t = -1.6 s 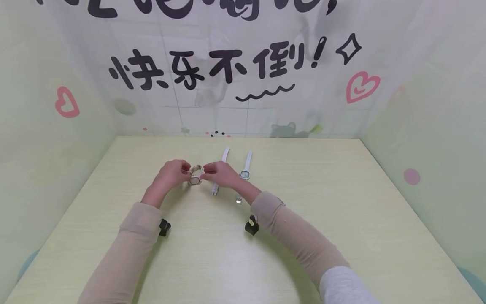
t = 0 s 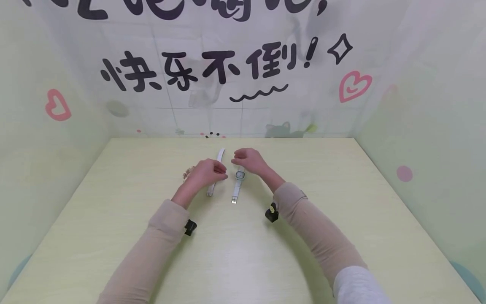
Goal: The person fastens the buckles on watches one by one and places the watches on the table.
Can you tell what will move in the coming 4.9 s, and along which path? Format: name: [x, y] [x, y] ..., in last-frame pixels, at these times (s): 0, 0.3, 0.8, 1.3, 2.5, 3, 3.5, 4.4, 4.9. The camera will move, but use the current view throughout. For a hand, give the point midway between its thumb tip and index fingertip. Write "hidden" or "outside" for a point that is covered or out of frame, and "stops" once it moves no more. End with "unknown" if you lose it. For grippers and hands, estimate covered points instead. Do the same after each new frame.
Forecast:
white watch with square face: [240, 176] [240, 176] [240, 176] [239, 176] [239, 176] [241, 168] [244, 161] [240, 158] [239, 157]
left hand: [220, 173] [226, 177] [228, 184] [229, 186] [230, 189] [231, 181] [234, 176] [234, 168] [228, 159]
right hand: [227, 157] [232, 156] [238, 158] [238, 159] [232, 163] [236, 154] [242, 146] [239, 145] [240, 142]

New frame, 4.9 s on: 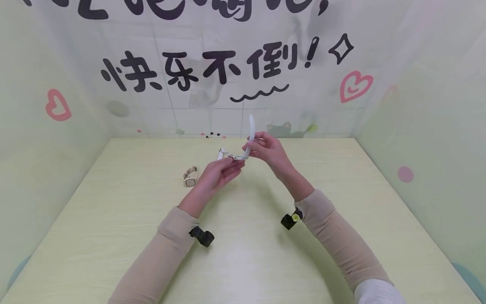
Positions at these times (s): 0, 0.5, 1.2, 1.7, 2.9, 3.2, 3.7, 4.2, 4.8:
white watch with square face: [240, 158] [241, 159] [240, 165] [238, 162] [238, 165] [239, 167] [240, 168] [240, 171] [241, 174]
left hand: [229, 159] [220, 152] [212, 147] [208, 143] [213, 144] [215, 146] [218, 148] [221, 151] [225, 154]
right hand: [241, 143] [241, 145] [238, 145] [238, 145] [237, 150] [237, 151] [237, 153] [236, 155] [234, 158]

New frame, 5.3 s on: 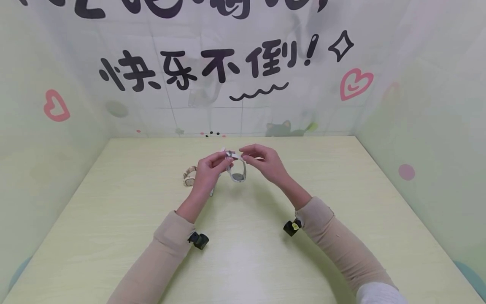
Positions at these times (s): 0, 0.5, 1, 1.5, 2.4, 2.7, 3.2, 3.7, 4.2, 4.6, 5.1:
white watch with square face: [238, 175] [237, 176] [237, 176] [236, 177] [236, 170] [235, 170] [233, 171] [233, 169] [235, 166] [233, 166] [229, 171]
left hand: [225, 156] [227, 158] [231, 158] [233, 158] [234, 165] [232, 167] [229, 164] stops

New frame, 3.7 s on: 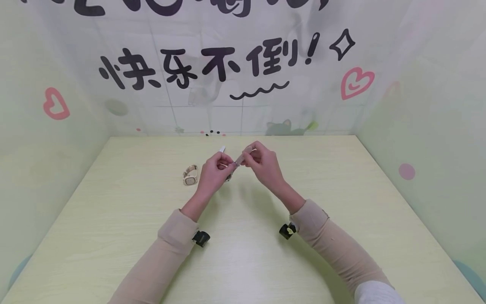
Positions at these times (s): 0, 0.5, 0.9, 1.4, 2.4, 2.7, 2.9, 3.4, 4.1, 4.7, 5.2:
right hand: [237, 154] [233, 158] [237, 152] [234, 153] [231, 163] [230, 164] [230, 164] [229, 162] [227, 166] [236, 159] [229, 161]

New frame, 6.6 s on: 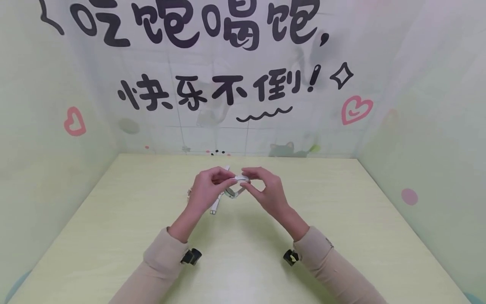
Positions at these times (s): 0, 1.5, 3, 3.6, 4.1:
white watch with square face: [235, 188] [179, 187] [181, 199] stops
white watch with round face: [216, 203] [216, 203] [216, 203] [216, 203] [221, 187]
left hand: [229, 179] [172, 179] [180, 184] [203, 183] [211, 194]
right hand: [235, 178] [178, 184] [197, 182] [210, 177] [217, 175]

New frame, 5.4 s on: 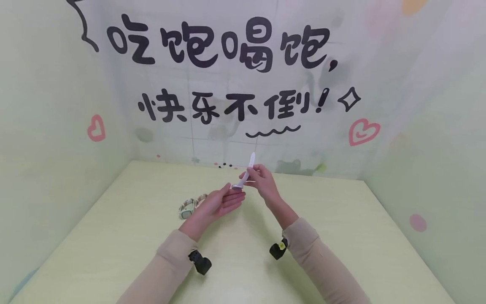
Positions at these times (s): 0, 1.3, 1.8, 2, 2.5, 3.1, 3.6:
white watch with round face: [238, 186] [238, 194] [243, 204] [255, 205] [249, 185] [248, 193] [243, 194]
left hand: [229, 187] [218, 173] [218, 175] [221, 180] [235, 191] [226, 179] [227, 174]
right hand: [240, 169] [233, 182] [233, 186] [237, 181] [247, 165] [246, 169] [237, 179]

